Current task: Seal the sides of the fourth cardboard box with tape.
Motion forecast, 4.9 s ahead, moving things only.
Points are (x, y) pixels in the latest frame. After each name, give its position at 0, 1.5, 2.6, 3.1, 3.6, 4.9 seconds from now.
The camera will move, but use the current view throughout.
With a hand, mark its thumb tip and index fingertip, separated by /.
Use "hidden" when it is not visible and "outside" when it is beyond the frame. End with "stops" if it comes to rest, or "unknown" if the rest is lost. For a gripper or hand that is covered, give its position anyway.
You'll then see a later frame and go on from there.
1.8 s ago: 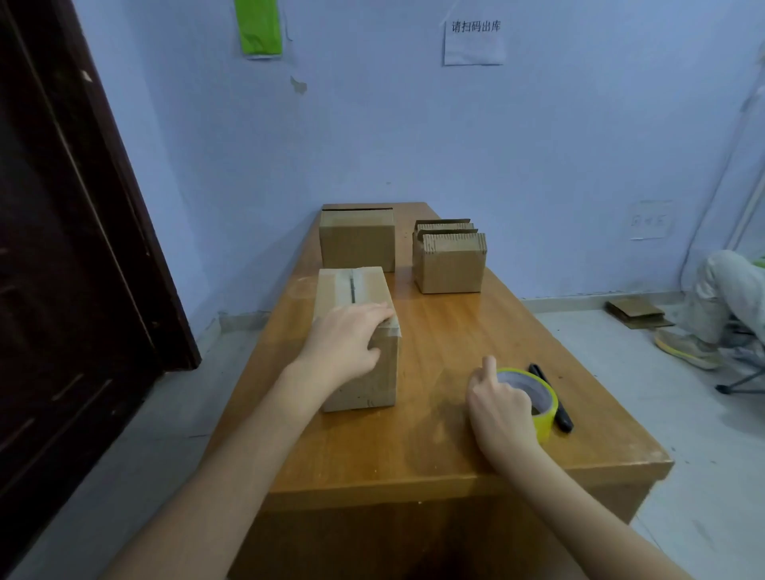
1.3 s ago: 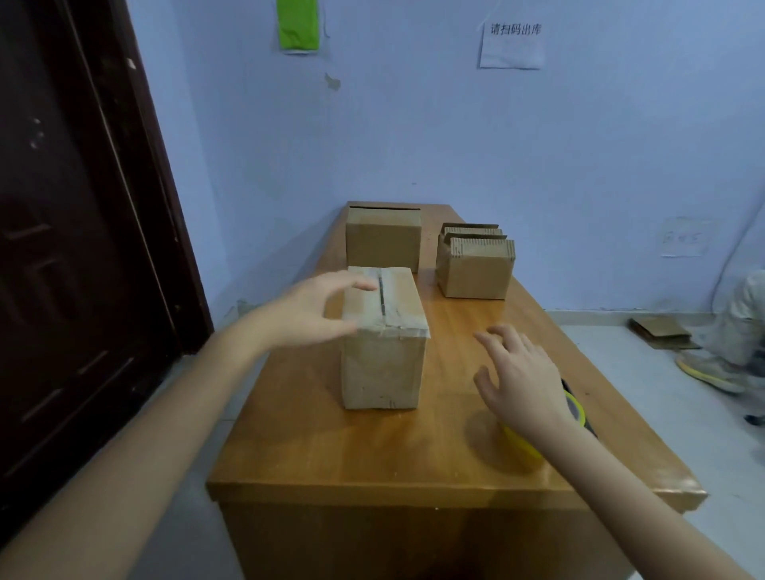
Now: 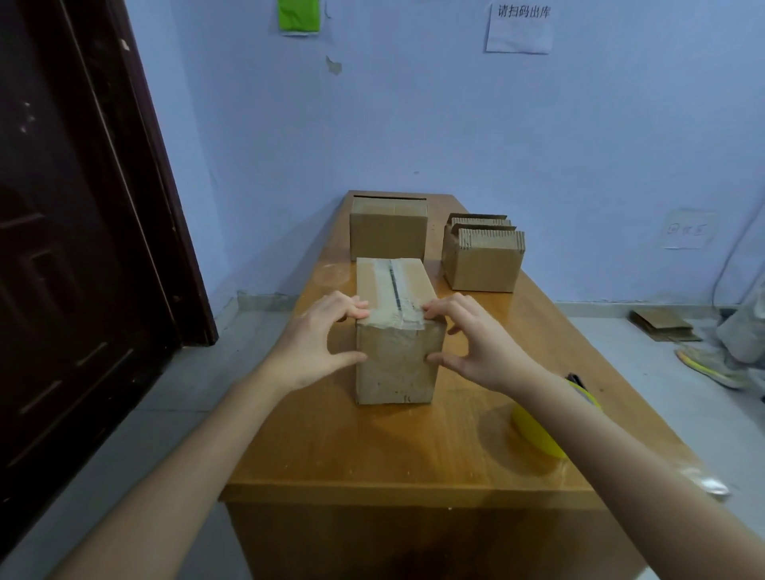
taped cardboard box: (396, 331) (398, 331) (402, 334) (403, 342) (394, 349) (432, 342)
left hand: (370, 354)/(370, 317) (381, 322)/(367, 312) (380, 303)/(364, 325) (388, 314)/(344, 305) (365, 267)/(342, 269) (427, 358)/(426, 300)
right hand: (428, 352)/(420, 318) (415, 324)/(427, 313) (416, 259)/(411, 254) (415, 270)/(430, 268) (432, 320)/(462, 334) (462, 348)/(451, 307)

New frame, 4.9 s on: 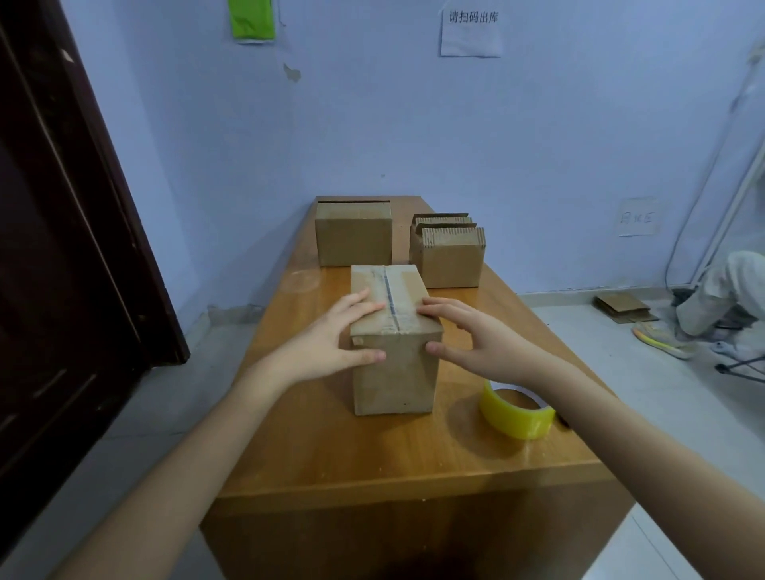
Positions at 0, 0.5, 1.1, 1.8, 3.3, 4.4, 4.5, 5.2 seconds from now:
yellow tape roll: (519, 405) (522, 402) (538, 391) (556, 387) (519, 348) (495, 310) (498, 333) (511, 341)
left hand: (389, 355)/(387, 300) (491, 401)/(500, 345) (500, 398)/(502, 351) (492, 351)/(507, 348) (464, 319)/(485, 314) (329, 264)/(330, 284) (300, 259)/(302, 281) (327, 309)/(319, 327)
right hand: (423, 343)/(411, 304) (500, 436)/(504, 356) (521, 421)/(527, 351) (561, 430)/(538, 336) (524, 401)/(522, 291) (523, 276)/(535, 310) (505, 291)/(521, 318) (444, 309)/(497, 306)

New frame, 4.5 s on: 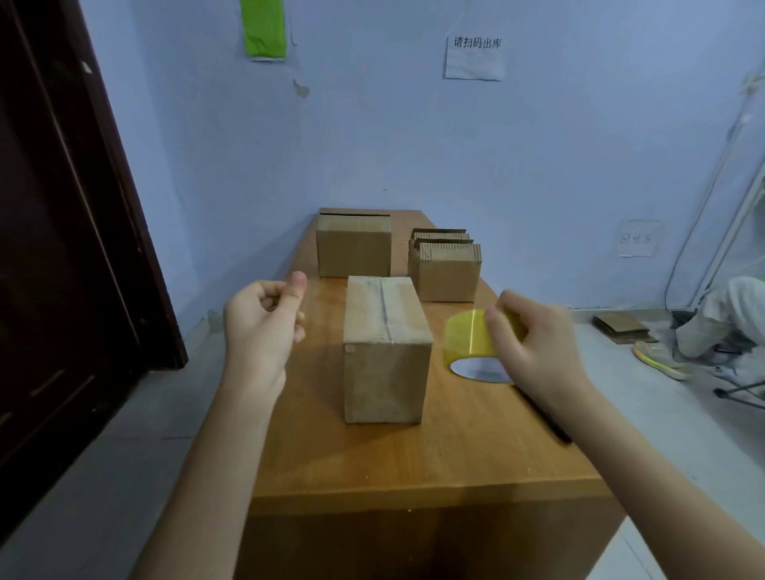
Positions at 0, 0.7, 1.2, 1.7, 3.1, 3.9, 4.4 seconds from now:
yellow tape roll: (482, 346) (500, 356) (498, 360) (493, 369) (486, 370) (474, 357) (468, 365)
left hand: (298, 269)/(299, 290) (322, 318)/(313, 334) (325, 325)/(319, 340) (344, 346)/(343, 358) (409, 354)/(375, 314) (408, 369)/(402, 354) (393, 367)/(401, 332)
right hand: (491, 306)/(507, 333) (436, 322)/(487, 321) (433, 330)/(484, 326) (423, 325)/(472, 341) (415, 326)/(450, 344) (451, 357)/(462, 333) (481, 354)/(474, 345)

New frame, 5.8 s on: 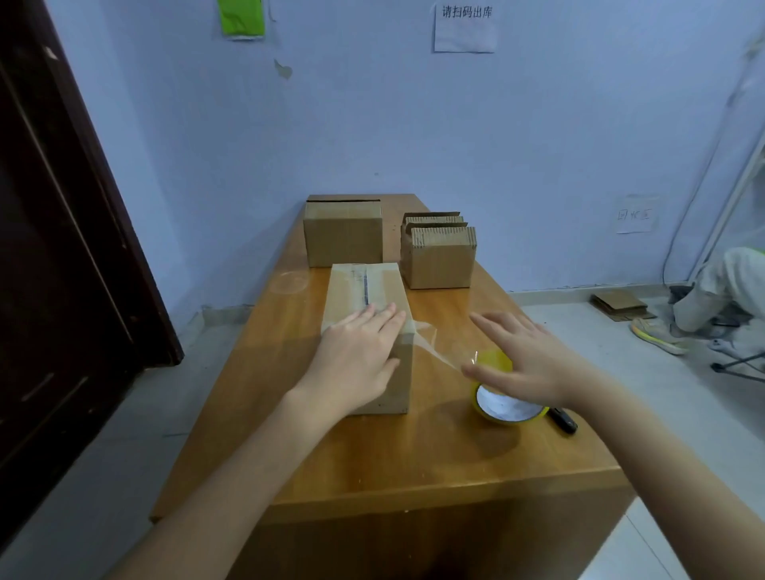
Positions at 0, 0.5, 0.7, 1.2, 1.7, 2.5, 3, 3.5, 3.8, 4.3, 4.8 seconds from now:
yellow tape roll: (509, 389) (493, 380) stops
black utility knife: (558, 415) (558, 415) (558, 415) (558, 415) (547, 400) (537, 386) (501, 324) (469, 350) (468, 353) (473, 382) (508, 375)
left hand: (409, 346)/(412, 290) (405, 346)/(412, 291) (405, 346)/(412, 292) (406, 353)/(413, 292) (408, 347)/(413, 290) (424, 325)/(417, 297) (423, 332)/(416, 299) (411, 335)/(414, 303) (406, 335)/(415, 303) (408, 331)/(414, 304) (411, 328)/(415, 303)
right hand: (458, 361)/(466, 309) (398, 342)/(407, 316) (396, 342)/(408, 318) (399, 330)/(409, 304) (485, 300)/(487, 280) (530, 382)/(550, 390) (506, 330)/(492, 326) (453, 341)/(450, 338) (455, 342)/(447, 345) (459, 369)/(455, 378) (514, 370)/(489, 360)

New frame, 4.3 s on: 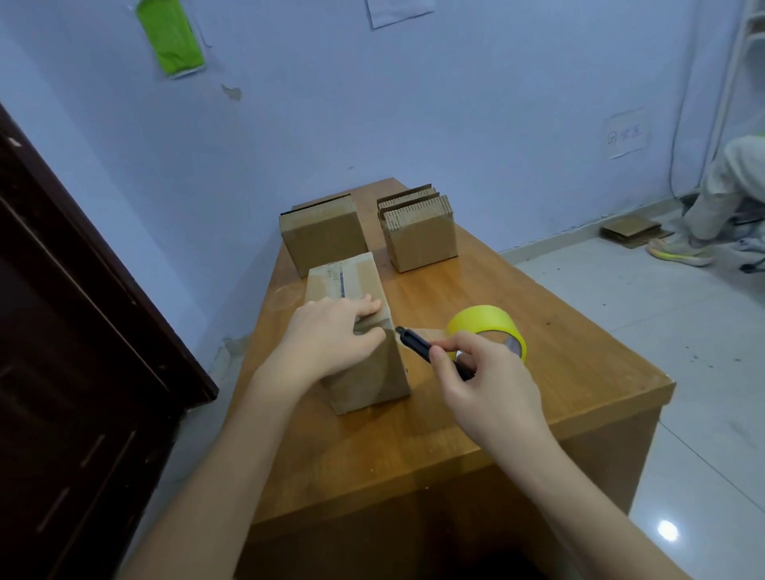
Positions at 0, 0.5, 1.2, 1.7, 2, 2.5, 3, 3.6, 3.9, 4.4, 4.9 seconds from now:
yellow tape roll: (486, 338) (486, 338) (486, 338) (486, 338) (486, 338) (495, 358) (512, 398) (525, 362) (504, 353) (488, 361) (488, 361)
black utility knife: (433, 353) (465, 337) (559, 324) (555, 358) stops
left hand: (382, 318)/(386, 289) (384, 314)/(386, 288) (383, 316)/(385, 283) (382, 317)/(383, 282) (384, 320)/(385, 282) (384, 319)/(385, 281) (384, 319)/(385, 282) (386, 328)/(384, 282) (388, 325)/(398, 287) (404, 330)/(413, 282) (345, 307)/(338, 271)
right hand: (431, 342)/(428, 352) (484, 330)/(459, 326) (558, 332)/(567, 331) (542, 302)/(561, 285) (415, 301)/(423, 306) (428, 328)/(448, 346) (452, 339)/(469, 362) (464, 322)/(468, 330) (484, 383)/(470, 366) (425, 320)/(427, 286) (396, 322)/(393, 283)

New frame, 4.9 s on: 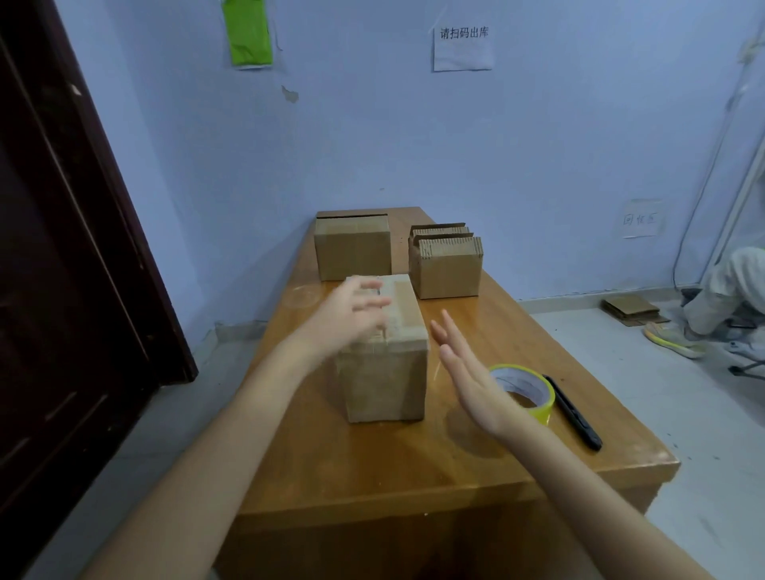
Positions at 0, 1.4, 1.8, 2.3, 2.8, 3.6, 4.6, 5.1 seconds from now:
taped cardboard box: (385, 348) (381, 347) (379, 347) (381, 346) (382, 346) (376, 358) (363, 298) (362, 249)
left hand: (391, 319)/(389, 285) (356, 366)/(349, 340) (353, 321)/(347, 344) (371, 351)/(353, 333) (346, 340)/(353, 337) (371, 282)/(361, 304) (313, 230)/(305, 252) (321, 236)/(310, 242)
right hand: (435, 344)/(435, 308) (411, 353)/(414, 335) (404, 329)/(415, 336) (394, 355)/(411, 330) (428, 336)/(418, 328) (425, 309)/(443, 304) (415, 249)/(455, 246) (411, 253)/(427, 243)

